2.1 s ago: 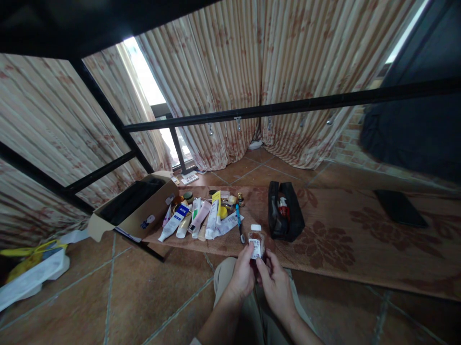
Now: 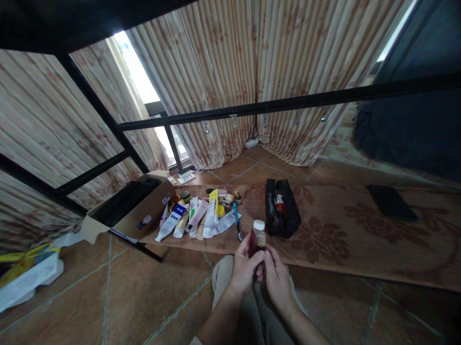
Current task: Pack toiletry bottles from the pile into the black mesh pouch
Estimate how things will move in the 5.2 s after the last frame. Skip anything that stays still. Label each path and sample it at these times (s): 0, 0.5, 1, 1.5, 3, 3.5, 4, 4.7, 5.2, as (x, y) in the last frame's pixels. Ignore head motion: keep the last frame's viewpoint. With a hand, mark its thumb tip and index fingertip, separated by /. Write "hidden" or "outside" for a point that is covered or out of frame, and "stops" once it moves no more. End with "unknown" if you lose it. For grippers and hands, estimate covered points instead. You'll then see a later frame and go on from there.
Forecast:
left hand: (264, 252)/(255, 233) (258, 254)/(254, 232) (251, 246)/(254, 235) (247, 242)/(255, 241) unknown
right hand: (267, 252)/(261, 246) (260, 252)/(259, 251) (266, 251)/(261, 246) (261, 255)/(260, 243) (259, 256)/(259, 244) (259, 256)/(259, 244) (260, 255)/(260, 245) (255, 257)/(259, 244) (254, 258)/(258, 244)

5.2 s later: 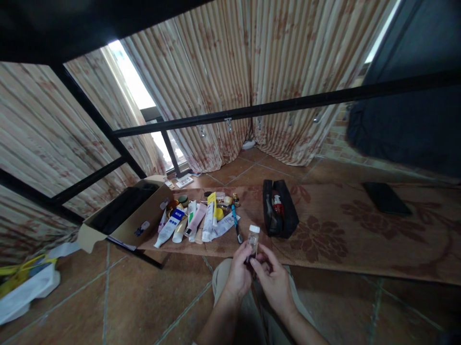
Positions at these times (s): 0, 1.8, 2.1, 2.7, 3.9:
left hand: (252, 248)/(253, 244) (247, 241)/(249, 237) (249, 245)/(245, 231) (253, 255)/(248, 233) (238, 240)/(252, 238)

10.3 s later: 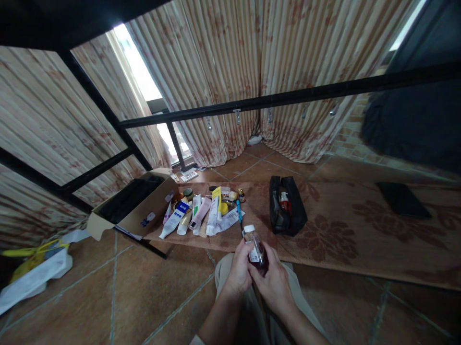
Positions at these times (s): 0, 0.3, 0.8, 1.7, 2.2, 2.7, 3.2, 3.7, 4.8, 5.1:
left hand: (253, 245)/(253, 240) (253, 245)/(253, 242) (253, 246)/(253, 242) (253, 245)/(253, 245) (255, 246)/(254, 245) (255, 248)/(254, 243) (256, 247)/(255, 242) (244, 232)/(255, 240) (247, 234)/(254, 242) unknown

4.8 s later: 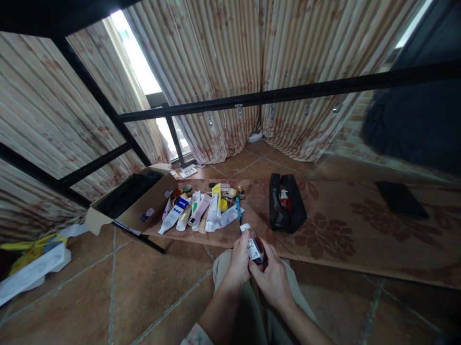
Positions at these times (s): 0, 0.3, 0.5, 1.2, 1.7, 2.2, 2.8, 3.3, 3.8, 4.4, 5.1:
small clear bottle of red liquid with white cap: (254, 245) (253, 244) (255, 242) (265, 238) (265, 237) (263, 237) (263, 238) (264, 239) (264, 239) stops
right hand: (252, 259)/(257, 238) (253, 258)/(258, 238) (257, 255)/(261, 239) (270, 246)/(268, 240) (273, 245)/(266, 242) (273, 245)/(265, 244) (272, 245)/(264, 245) (267, 246)/(265, 240) stops

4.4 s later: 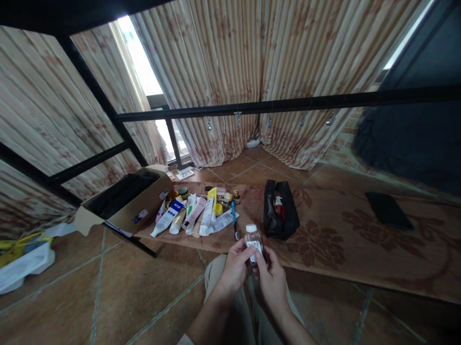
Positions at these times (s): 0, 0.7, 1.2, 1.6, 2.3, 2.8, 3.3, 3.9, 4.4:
left hand: (255, 248)/(255, 242) (254, 247)/(256, 242) (254, 247)/(255, 241) (244, 237)/(256, 242) unknown
right hand: (258, 252)/(257, 248) (258, 254)/(257, 249) (257, 252)/(256, 248) (260, 252)/(256, 249) (264, 251)/(257, 250) (266, 252)/(260, 248) (268, 252)/(259, 249) (269, 252)/(259, 251) (262, 254)/(261, 245)

